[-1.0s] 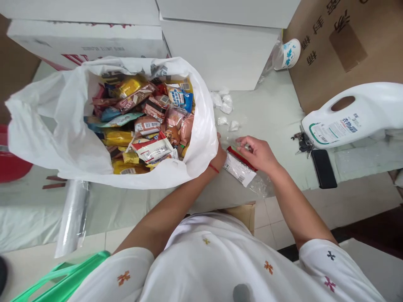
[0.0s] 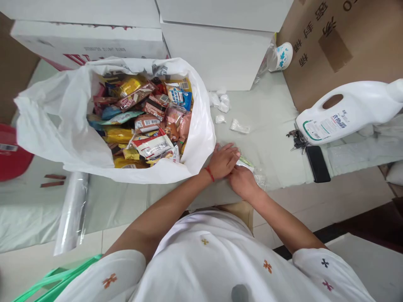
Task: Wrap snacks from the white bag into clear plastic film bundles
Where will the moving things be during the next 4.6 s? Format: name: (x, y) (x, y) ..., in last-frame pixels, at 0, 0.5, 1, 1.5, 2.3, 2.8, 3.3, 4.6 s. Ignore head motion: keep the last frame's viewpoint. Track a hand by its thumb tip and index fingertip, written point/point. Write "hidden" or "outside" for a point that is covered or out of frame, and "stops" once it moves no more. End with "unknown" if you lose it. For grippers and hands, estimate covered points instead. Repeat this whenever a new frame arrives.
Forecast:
red and white snack packets in clear film: (244, 164) (245, 164) (245, 164) (246, 162) (239, 157) (233, 153) (237, 159) (234, 154)
left hand: (240, 156)/(244, 154) (247, 172)/(241, 151) (246, 172)/(240, 147) (245, 171)/(239, 147) (223, 157)/(222, 136) unknown

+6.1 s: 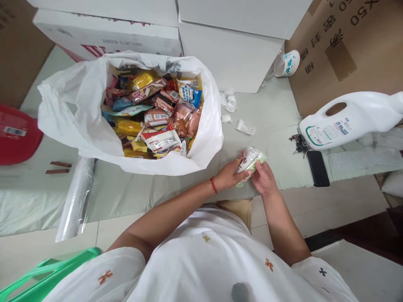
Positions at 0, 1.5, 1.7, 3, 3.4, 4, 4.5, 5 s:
clear plastic film sheet: (246, 128) (246, 128) (246, 128) (235, 179) (245, 181) (236, 171) (230, 175) (233, 173)
left hand: (253, 170)/(249, 158) (216, 187)/(218, 187) (207, 188)/(210, 193) (213, 181)/(216, 180) (224, 193)/(219, 191) (224, 192)/(219, 193) (232, 164)/(233, 166) (231, 159)/(228, 164)

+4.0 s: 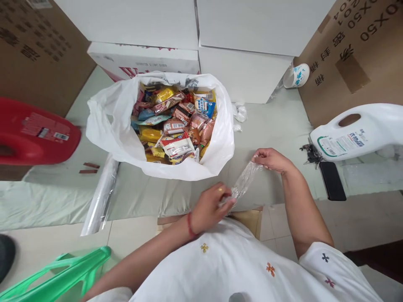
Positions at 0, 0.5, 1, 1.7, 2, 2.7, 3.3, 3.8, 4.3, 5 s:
clear plastic film sheet: (246, 179) (239, 183) (242, 180) (248, 178) (252, 174) (250, 176) (242, 173) (244, 174) (242, 173) (245, 169)
left hand: (234, 198)/(229, 200) (242, 171)/(242, 173) (241, 166)/(238, 171) (231, 160)/(233, 174) (250, 179)/(242, 186) (238, 171)/(233, 178) (234, 170)/(235, 179) (230, 165)/(230, 176) (229, 164)/(233, 173) (228, 162)/(232, 170)
right hand: (250, 161)/(256, 161) (256, 161)/(254, 166) (253, 168)/(253, 171) (264, 167)/(267, 171) (269, 163)/(272, 165) (263, 177)/(264, 183) (263, 182)/(258, 184) (252, 172)/(254, 175) (244, 168)/(243, 171) (251, 166)/(253, 171)

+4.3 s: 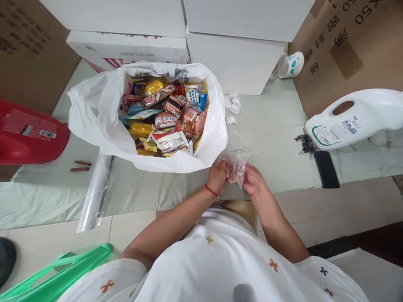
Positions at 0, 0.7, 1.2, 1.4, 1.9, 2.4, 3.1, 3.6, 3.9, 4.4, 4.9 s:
clear plastic film sheet: (237, 165) (240, 161) (244, 166) (247, 166) (242, 168) (252, 169) (252, 172) (251, 165) (250, 153) (254, 150) (255, 149)
left hand: (224, 157)/(227, 165) (223, 155)/(227, 162) (217, 156)/(219, 163) (218, 156)/(220, 163) (221, 161)/(222, 170) (232, 184)/(232, 185) (241, 168)/(231, 149) (241, 169)/(229, 147) (244, 162)/(230, 139) stops
right hand: (239, 160)/(237, 163) (245, 157)/(247, 162) (269, 155)/(271, 162) (272, 160)/(274, 167) (260, 159)/(254, 160) (228, 174)/(226, 160) (269, 149)/(265, 155) (255, 142)/(255, 146) (261, 128)/(262, 133) (272, 121)/(274, 127) (273, 128)/(275, 130)

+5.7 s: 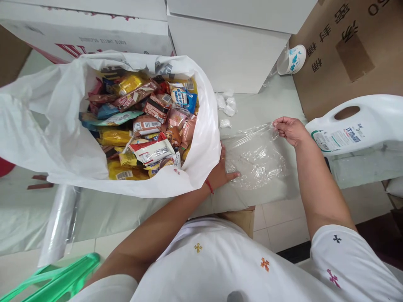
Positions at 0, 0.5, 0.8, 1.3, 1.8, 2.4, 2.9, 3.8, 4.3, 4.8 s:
clear plastic film sheet: (254, 157) (252, 155) (254, 156) (253, 159) (252, 160) (250, 160) (249, 164) (255, 161) stops
left hand: (240, 173)/(224, 145) (241, 173)/(225, 145) (240, 174)/(224, 146) (234, 158)/(225, 143) (239, 157)/(225, 141) (240, 162)/(225, 145) (242, 168)/(238, 150) (243, 168)/(232, 147) stops
right hand: (270, 123)/(274, 123) (267, 139)/(268, 135) (291, 126)/(292, 129) (228, 213)/(221, 197) (255, 199)/(250, 184) (252, 161)/(247, 150) (240, 135)/(235, 122) (277, 129)/(276, 130) (263, 131)/(263, 126) (271, 123)/(272, 123)

